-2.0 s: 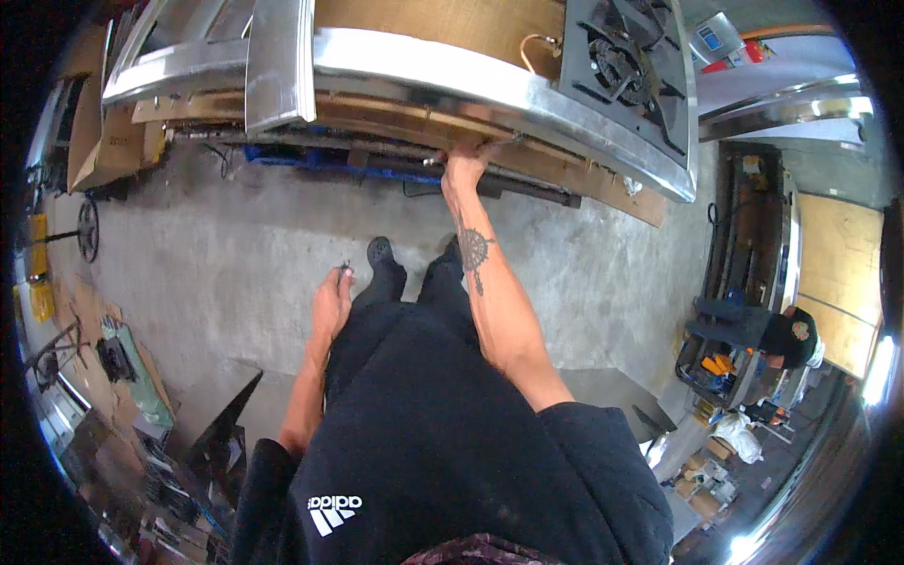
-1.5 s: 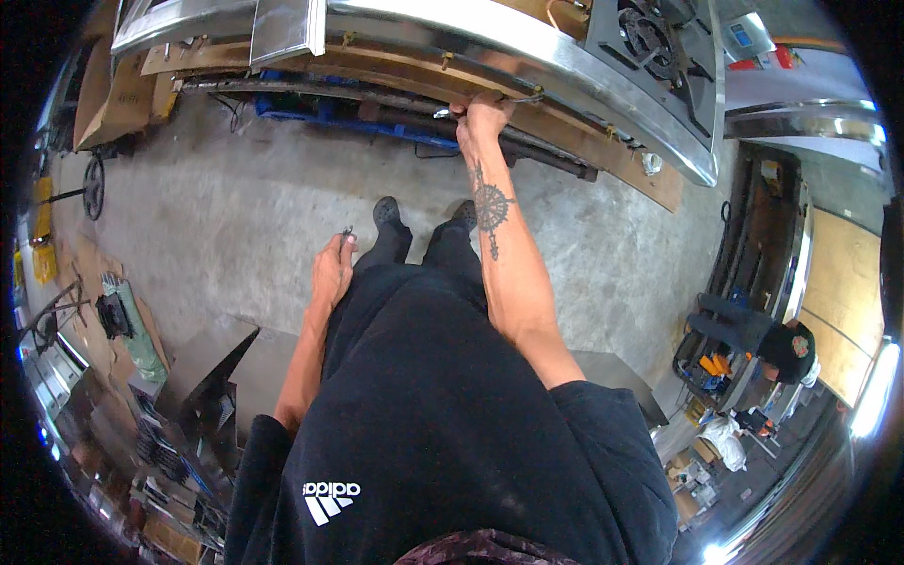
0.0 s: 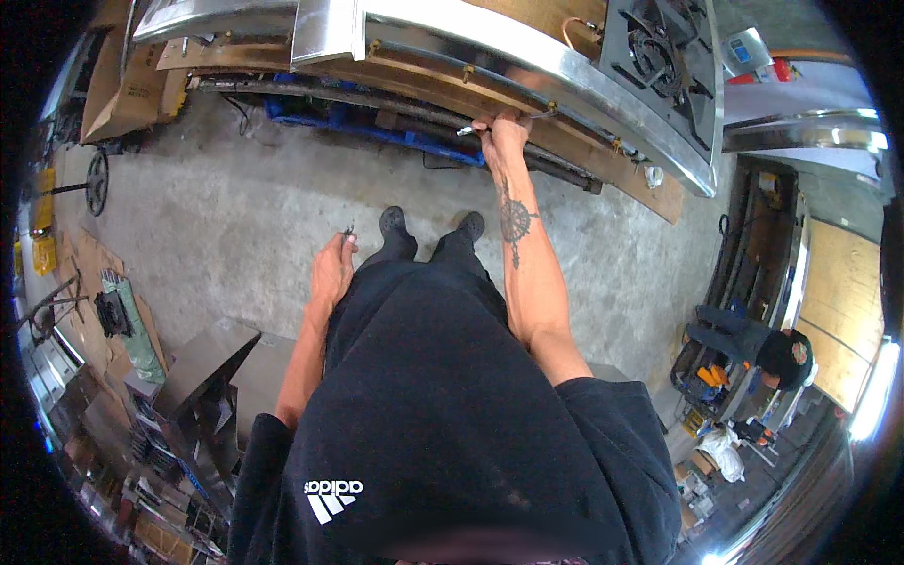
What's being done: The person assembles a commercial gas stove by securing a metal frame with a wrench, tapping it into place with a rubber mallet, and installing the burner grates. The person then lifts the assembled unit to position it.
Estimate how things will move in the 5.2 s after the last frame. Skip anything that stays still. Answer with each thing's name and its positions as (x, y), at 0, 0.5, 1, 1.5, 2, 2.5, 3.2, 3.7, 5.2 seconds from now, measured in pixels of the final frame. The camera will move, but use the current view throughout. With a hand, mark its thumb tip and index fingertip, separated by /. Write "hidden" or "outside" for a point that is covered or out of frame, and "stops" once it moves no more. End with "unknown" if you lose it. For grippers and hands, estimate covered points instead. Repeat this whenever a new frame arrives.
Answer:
silver open-end wrench: (492, 124) (494, 122) (539, 147) (543, 131) (550, 146) (535, 142) (524, 132) (536, 140) (602, 178)
slim silver wrench: (347, 233) (338, 228) (361, 207) (357, 231) (355, 228) (350, 229) (347, 237) stops
left hand: (349, 237)/(349, 244) (339, 231)/(339, 239) (367, 206)/(366, 216) (366, 227)/(364, 235) (363, 227)/(361, 238) (358, 229)/(357, 233) (356, 236)/(355, 242) (356, 232)/(355, 235) (363, 233)/(362, 239)
right hand: (507, 98)/(513, 96) (511, 101)/(510, 96) (560, 121)/(551, 126) (558, 97)/(554, 103) (570, 121)/(566, 120) (566, 116)/(560, 116) (557, 104)/(548, 103) (559, 112)/(545, 117) (614, 150)/(612, 147)

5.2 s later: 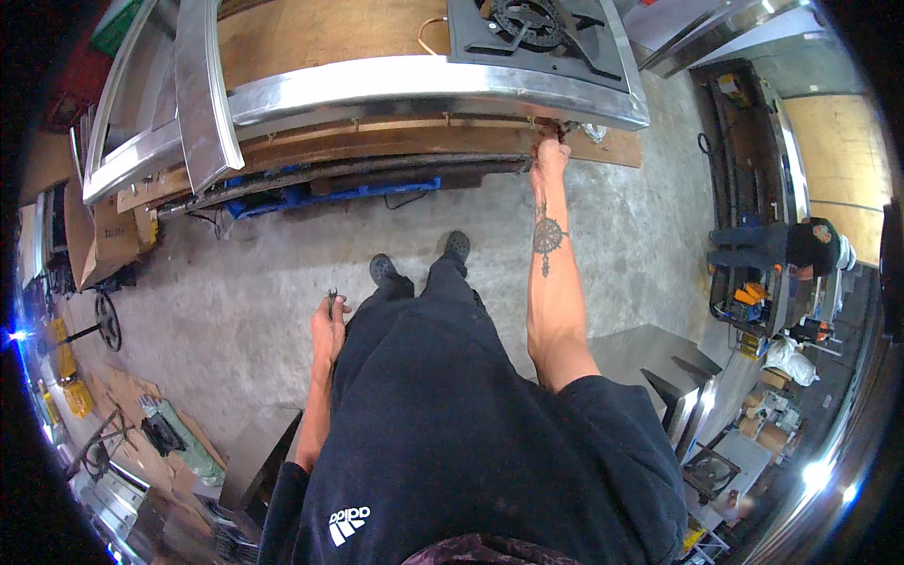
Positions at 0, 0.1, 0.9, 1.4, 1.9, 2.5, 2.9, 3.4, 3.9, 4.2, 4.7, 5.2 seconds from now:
silver open-end wrench: (542, 155) (542, 155) (536, 144) hidden hidden hidden hidden (526, 151) (530, 145) (531, 144) (528, 152) (525, 149)
slim silver wrench: (332, 302) (332, 302) (329, 219) hidden hidden hidden hidden hidden hidden hidden hidden hidden
left hand: (338, 297)/(342, 301) (338, 296)/(342, 301) (346, 208)/(346, 212) (360, 123)/(351, 122) (330, 131)/(316, 129) (332, 117)/(324, 121) (345, 116)/(340, 115) (360, 108)/(353, 107) (360, 116)/(359, 118) (345, 117)/(357, 123) (347, 116)/(352, 114) (353, 107)/(361, 110)
right hand: (542, 123)/(541, 121) (541, 121)/(541, 116) (532, 113)/(532, 102) (530, 117)/(522, 112) (499, 105)/(500, 99) (527, 109)/(521, 99) (519, 115)/(512, 111) (525, 117)/(523, 111) (522, 114)/(523, 107) (519, 119)/(523, 110) (523, 116)/(521, 110) (532, 113)/(535, 106)

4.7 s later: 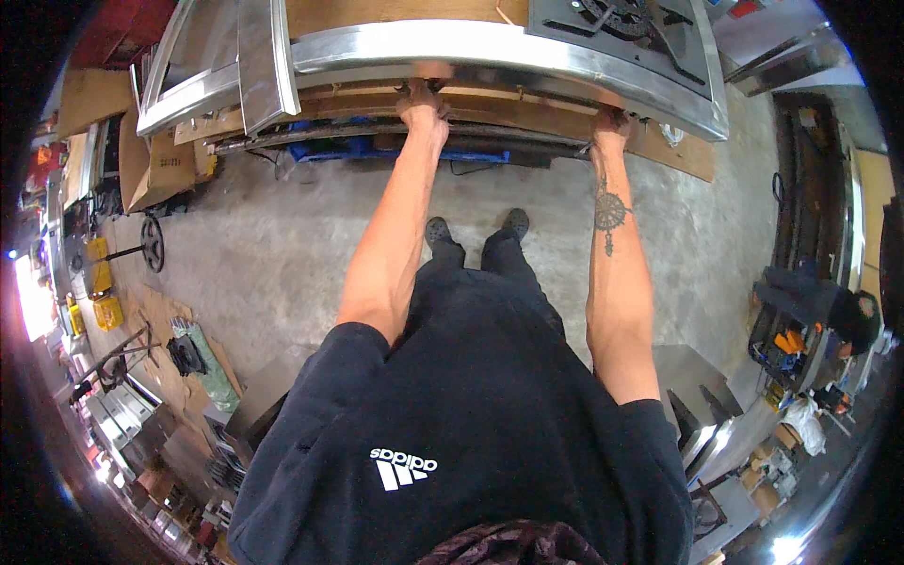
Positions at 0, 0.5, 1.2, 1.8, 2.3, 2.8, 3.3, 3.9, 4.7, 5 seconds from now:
silver open-end wrench: (600, 141) (597, 138) (491, 217) (548, 236) (558, 264) (557, 268) (551, 276) (554, 283) (563, 277) (567, 275)
slim silver wrench: hidden hidden (473, 184) (530, 203) (550, 230) (548, 235) (547, 246) (551, 253) (559, 253) (560, 251)
left hand: (418, 75)/(423, 74) (424, 67)/(433, 72) (472, 158)/(493, 174) (350, 87)/(337, 73) (357, 80)/(345, 70) (335, 80)/(332, 74) (335, 75)/(334, 71) (341, 81)/(326, 79) (349, 85)/(344, 79) (294, 97)/(267, 94)
right hand: (601, 104)/(599, 98) (609, 102)/(613, 96) (480, 184)/(473, 191) (531, 213)/(533, 219) (548, 236)/(548, 247) (547, 241)/(546, 248) (545, 248)/(543, 258) (548, 254)/(545, 266) (555, 253)/(555, 260) (558, 252)/(559, 260)

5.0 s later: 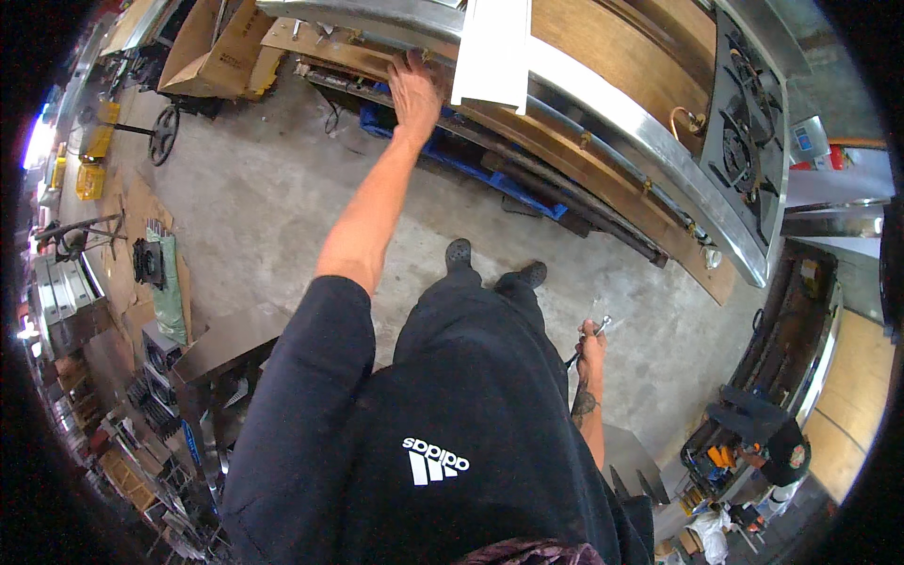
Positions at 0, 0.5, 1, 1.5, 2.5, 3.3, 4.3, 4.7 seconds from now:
left hand: (440, 72)/(418, 52) (443, 59)/(425, 57) (426, 50)/(415, 61) (420, 50)/(410, 57) (412, 60)/(411, 58) (439, 60)/(422, 57) (441, 61)/(430, 62) (441, 61)/(432, 65)

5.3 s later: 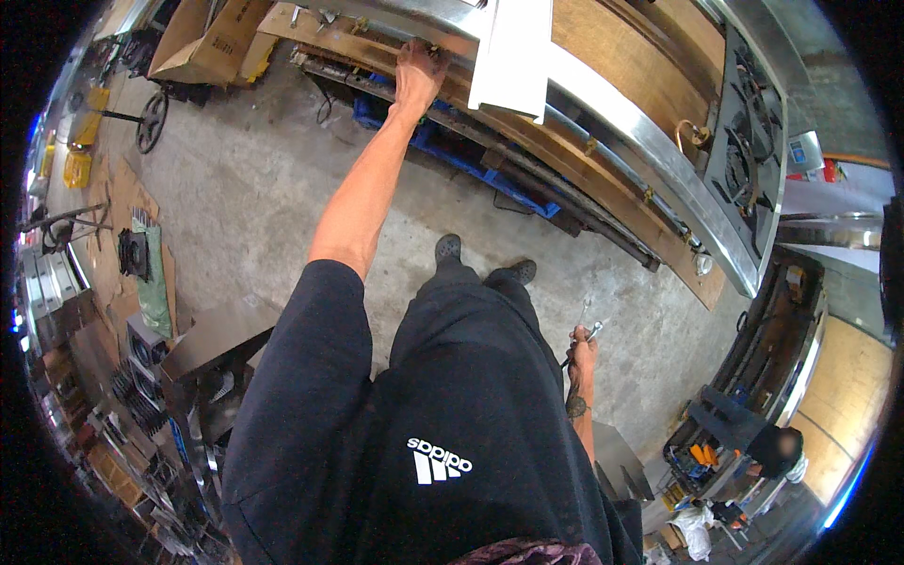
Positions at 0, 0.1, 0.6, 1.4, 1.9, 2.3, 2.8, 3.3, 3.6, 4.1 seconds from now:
silver open-end wrench: (582, 345) (582, 345) (578, 344) (662, 329) (700, 285) (693, 282) hidden hidden hidden hidden
slim silver wrench: (583, 319) (584, 320) (578, 320) (675, 314) (702, 278) (696, 269) hidden hidden hidden hidden
left hand: (446, 51)/(429, 49) (446, 48)/(429, 45) (432, 41)/(430, 44) (376, 293)/(376, 301) (431, 353)/(428, 355) (450, 329)/(442, 332) (580, 217)/(594, 208) (671, 126)/(649, 106) (684, 116)/(670, 94) (696, 118)/(680, 82)
right hand: (580, 325)/(575, 332) (579, 325)/(575, 333) (575, 324)/(572, 329) (676, 310)/(670, 313) (700, 276)/(705, 275) (697, 274)/(705, 265) (771, 284)/(777, 275) (737, 211)/(741, 209) (762, 200)/(765, 198) (770, 195)/(777, 188)

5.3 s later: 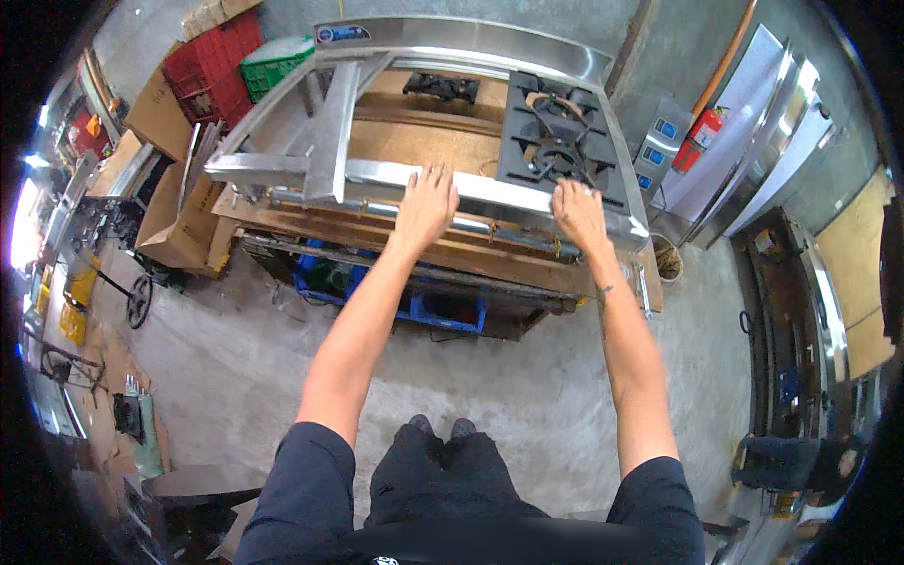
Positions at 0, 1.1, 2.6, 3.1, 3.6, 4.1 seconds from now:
long stainless steel divider strip: (332, 134) (332, 134) (469, 130) (486, 139) (486, 149) (475, 148)
left hand: (452, 191)/(444, 175) (305, 237)/(327, 241) (457, 119)/(457, 143) (477, 130)/(474, 152) (478, 128)/(469, 151) (469, 123)/(457, 147)
right hand: (558, 193)/(563, 183) (467, 309)/(464, 308) (468, 142)/(478, 143) (518, 142)/(529, 144) (520, 153)/(529, 153) (520, 151)/(527, 152)

